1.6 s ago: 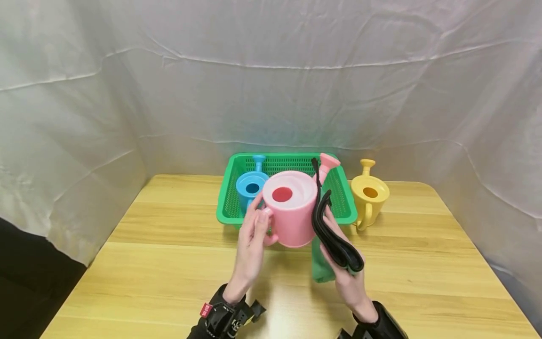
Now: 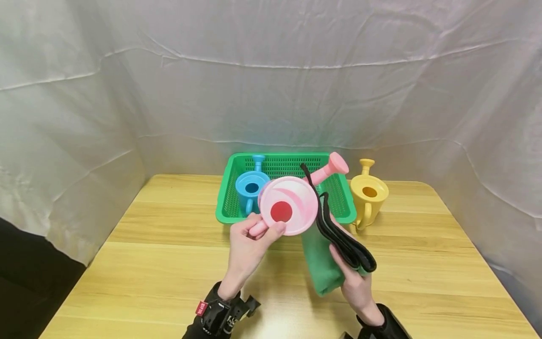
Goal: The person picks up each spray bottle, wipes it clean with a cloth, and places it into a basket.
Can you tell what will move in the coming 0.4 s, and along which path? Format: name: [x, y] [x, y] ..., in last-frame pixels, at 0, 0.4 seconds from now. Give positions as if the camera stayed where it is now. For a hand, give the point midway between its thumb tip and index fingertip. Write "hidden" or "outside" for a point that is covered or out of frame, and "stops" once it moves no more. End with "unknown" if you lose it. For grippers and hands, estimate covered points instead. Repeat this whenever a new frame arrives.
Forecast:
pink watering can: [288, 204] [275, 201]
left hand: [281, 228] [270, 234]
right hand: [334, 233] [350, 235]

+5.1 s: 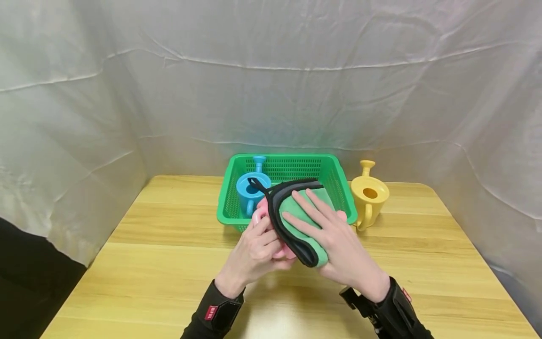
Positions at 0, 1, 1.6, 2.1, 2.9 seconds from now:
green cloth with black trim: [302, 218] [302, 223] [297, 208] [304, 226] [327, 205]
left hand: [292, 247] [289, 245] [283, 251] stops
right hand: [296, 232] [297, 240] [289, 223] [303, 242] [316, 206]

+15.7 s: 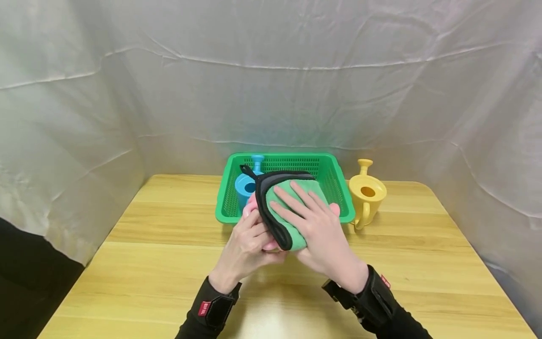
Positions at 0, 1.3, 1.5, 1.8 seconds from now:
green cloth with black trim: [290, 206] [292, 199] [299, 213] [298, 218]
right hand: [278, 221] [286, 213] [297, 222] [293, 231]

